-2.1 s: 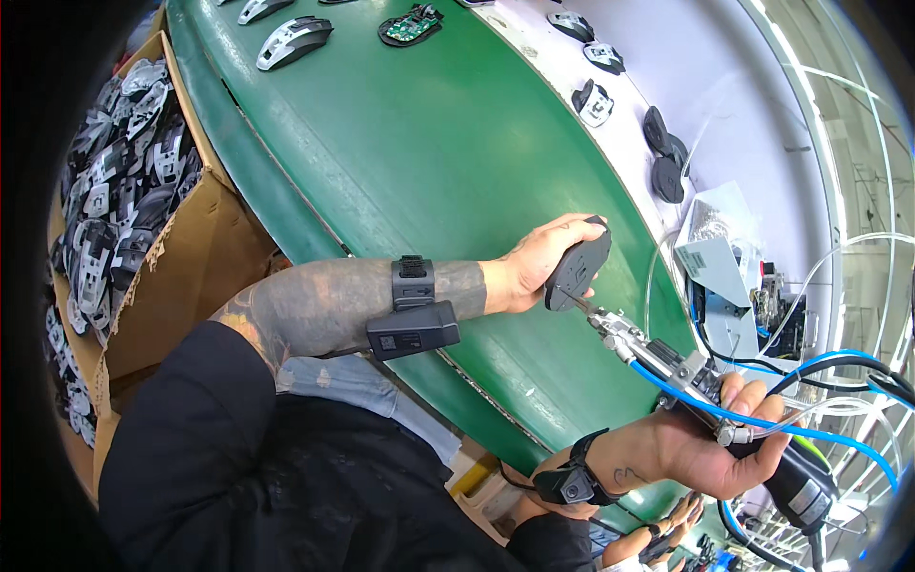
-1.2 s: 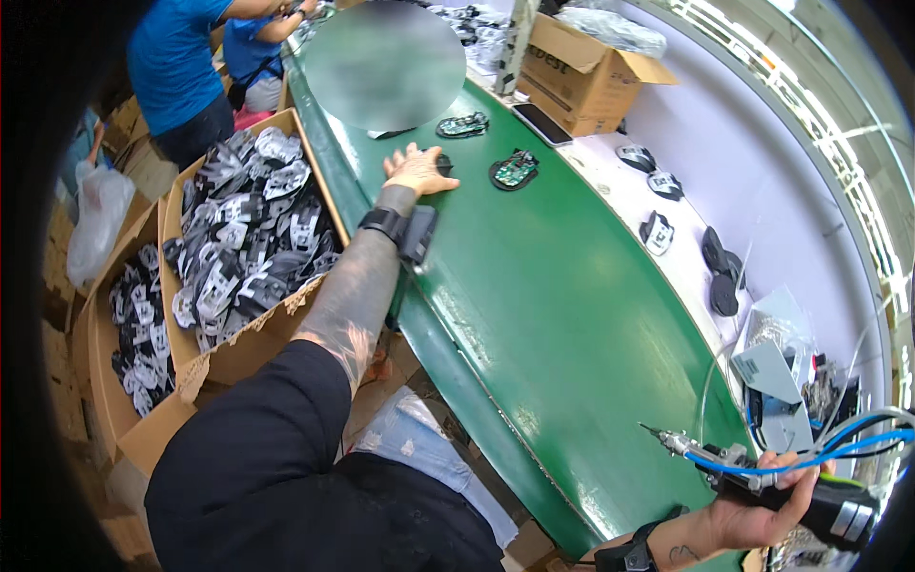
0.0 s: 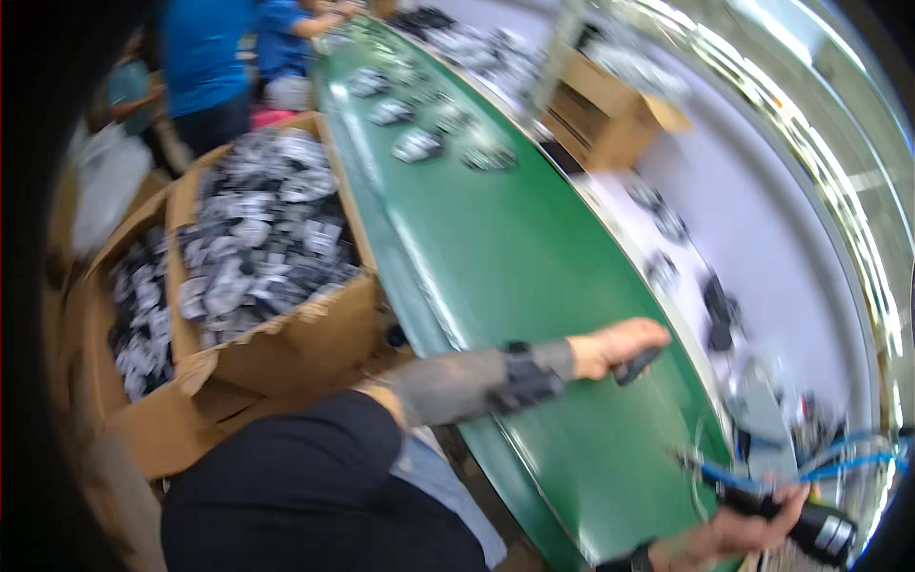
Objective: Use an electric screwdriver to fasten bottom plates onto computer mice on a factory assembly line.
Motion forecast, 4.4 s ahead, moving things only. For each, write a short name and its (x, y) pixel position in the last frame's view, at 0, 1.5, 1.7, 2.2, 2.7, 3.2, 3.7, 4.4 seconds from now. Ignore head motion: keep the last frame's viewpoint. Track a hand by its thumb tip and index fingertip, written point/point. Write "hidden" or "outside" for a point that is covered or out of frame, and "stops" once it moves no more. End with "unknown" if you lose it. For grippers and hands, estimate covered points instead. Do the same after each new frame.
electric screwdriver: (772, 508) (762, 496) (759, 505) (762, 496) (754, 508) (760, 501) (756, 507) (739, 500)
black mouse base with circuit board: (639, 363) (633, 434) (628, 410) (633, 425) (629, 394) (632, 417) (632, 391) (637, 388)
left hand: (667, 335)/(665, 342) (659, 415)/(664, 413) (645, 386)/(649, 387) (649, 396)/(664, 404) (643, 363)/(650, 370) (651, 384)/(665, 401) (651, 368)/(658, 374) (648, 353)/(665, 360)
right hand: (800, 499)/(809, 486) (811, 496)/(811, 485) (809, 498)/(812, 484) (806, 487)/(804, 479) (808, 508)/(805, 486) (811, 499)/(801, 493) (812, 505)/(795, 505) (792, 501)/(804, 473)

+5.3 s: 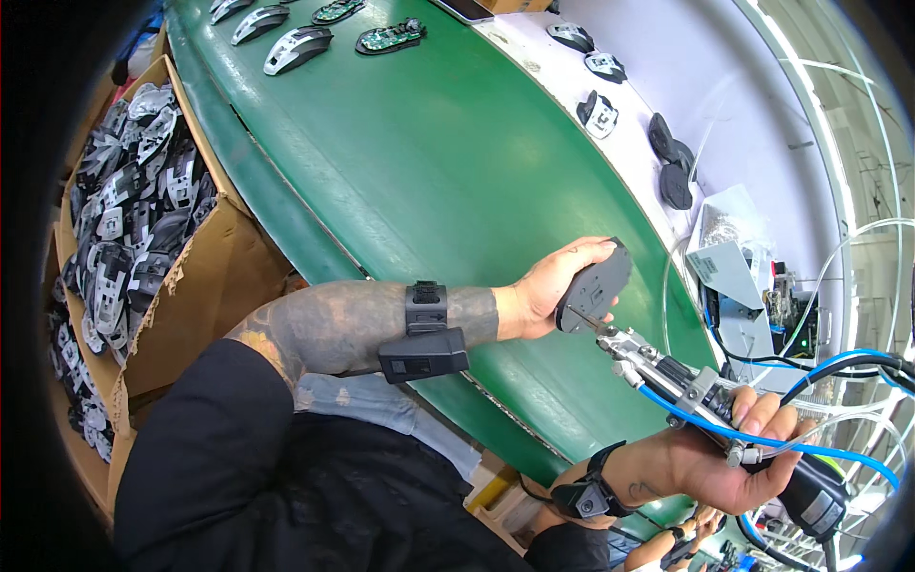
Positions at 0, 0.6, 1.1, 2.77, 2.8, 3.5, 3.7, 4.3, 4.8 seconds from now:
electric screwdriver: (729, 426) (763, 418) (767, 437) (768, 438) (768, 436) (763, 442) (762, 437) stops
black mouse base with circuit board: (593, 287) (556, 218) hidden hidden hidden hidden hidden hidden hidden
black mouse base with circuit board: (390, 37) (390, 37) (390, 37) (601, 328) (602, 329) (598, 336) (596, 340) (593, 312) (597, 322)
left hand: (606, 248)/(618, 249) (560, 239)/(569, 213) (434, 42)/(420, 10) (615, 287)/(631, 294) (616, 289)/(632, 295) (615, 296)/(632, 305) (615, 301)/(633, 312) (603, 271)/(620, 275) (610, 279)/(631, 286)
right hand: (795, 467)/(817, 407) (800, 412)/(807, 382) (805, 419)/(817, 396) (815, 445)/(804, 435) (816, 445)/(800, 436) (815, 461)/(801, 439) (814, 455)/(799, 436) (814, 438)/(796, 429) (811, 443)/(794, 431)

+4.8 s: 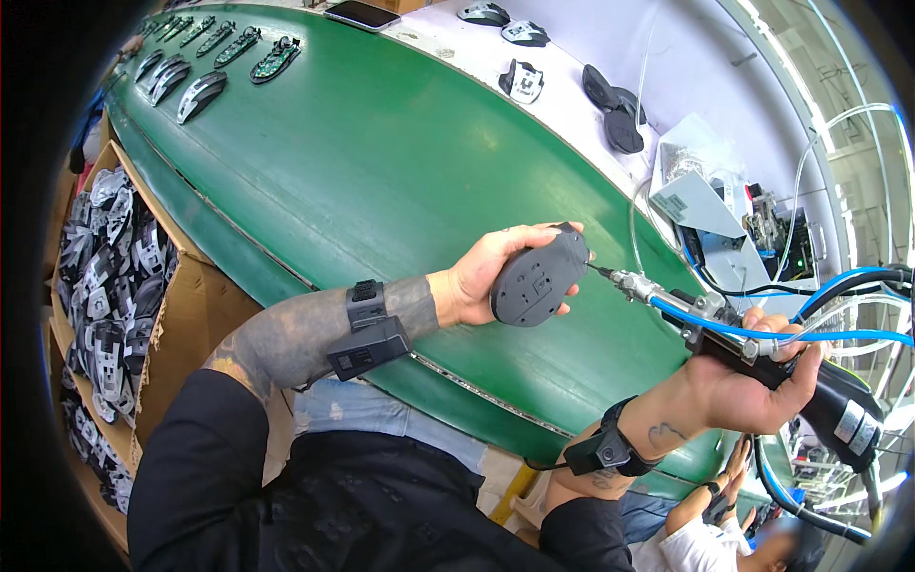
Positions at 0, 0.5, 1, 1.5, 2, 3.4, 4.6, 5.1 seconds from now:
electric screwdriver: (755, 359) (744, 360) (722, 345) (735, 372) (714, 354) (768, 353) (779, 372) (767, 353)
black mouse base with circuit board: (539, 276) (528, 232) (528, 233) (531, 233) (537, 249) hidden hidden hidden
black mouse base with circuit board: (276, 59) (276, 59) (276, 59) (276, 59) (276, 59) (276, 59) (491, 144) (545, 281)
left hand: (550, 231)/(580, 233) (533, 189)/(551, 190) (527, 186)/(555, 190) (531, 190)/(547, 195) (543, 209)/(563, 211) (279, 55)/(258, 39) (486, 93)/(511, 116) (559, 238)/(582, 245)
right hand: (822, 359)/(797, 348) (821, 366)/(821, 321) (788, 337)/(792, 287) (814, 409)/(827, 340) (793, 376)/(800, 320) (795, 319)/(804, 294) (796, 340)/(809, 321) (814, 339)/(818, 318)

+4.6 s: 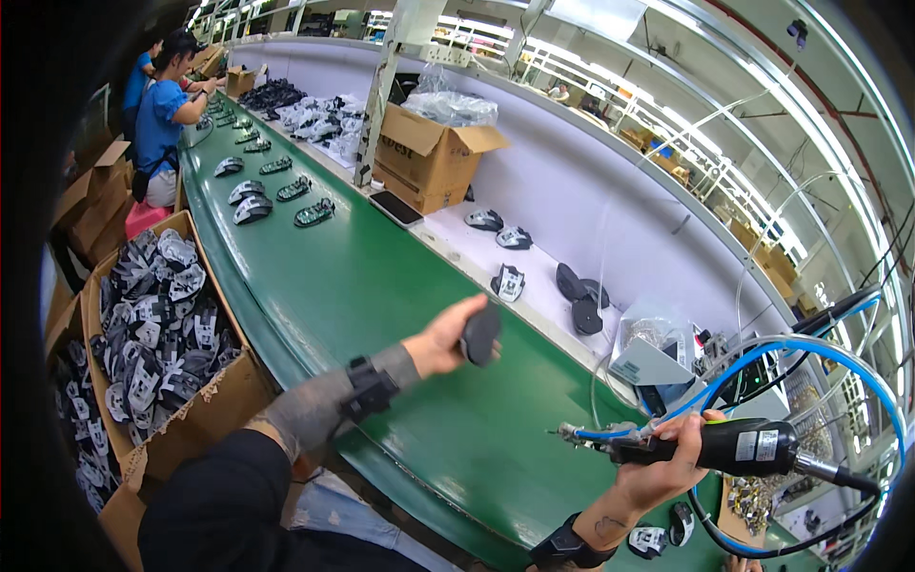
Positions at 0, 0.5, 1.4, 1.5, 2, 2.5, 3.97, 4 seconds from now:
electric screwdriver: (686, 446) (676, 438) (678, 442) (677, 441) (673, 439) (667, 449) (640, 452) (637, 450)
black mouse base with circuit board: (480, 332) (521, 416) (516, 408) (515, 409) (516, 409) (507, 394) (502, 381) (498, 380)
left hand: (480, 295)/(497, 311) (526, 397)/(547, 404) (518, 392)/(538, 392) (516, 392)/(537, 392) (517, 394)/(539, 395) (510, 374)/(525, 374) (506, 363)/(527, 362) (505, 363)/(526, 362)
right hand: (691, 419)/(707, 404) (708, 413)/(717, 400) (718, 421)/(712, 412) (709, 415)/(715, 403) (705, 414)/(710, 405) (713, 428)/(698, 415) (685, 438)/(688, 414) (685, 439)/(687, 416)

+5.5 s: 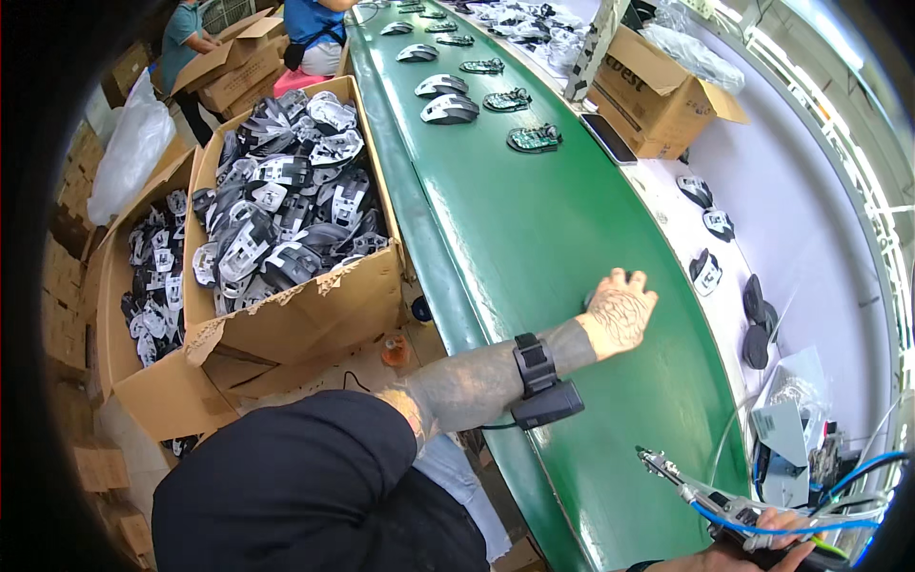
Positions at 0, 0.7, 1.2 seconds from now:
electric screwdriver: (758, 535) (775, 538) (778, 536)
silver and black mouse shell: (449, 110) (471, 110) (568, 135)
left hand: (637, 325)/(647, 292) (481, 129)/(469, 101) (563, 150)/(563, 116)
right hand: (797, 545)/(794, 531) (813, 543)/(796, 534) (809, 530)/(821, 509)

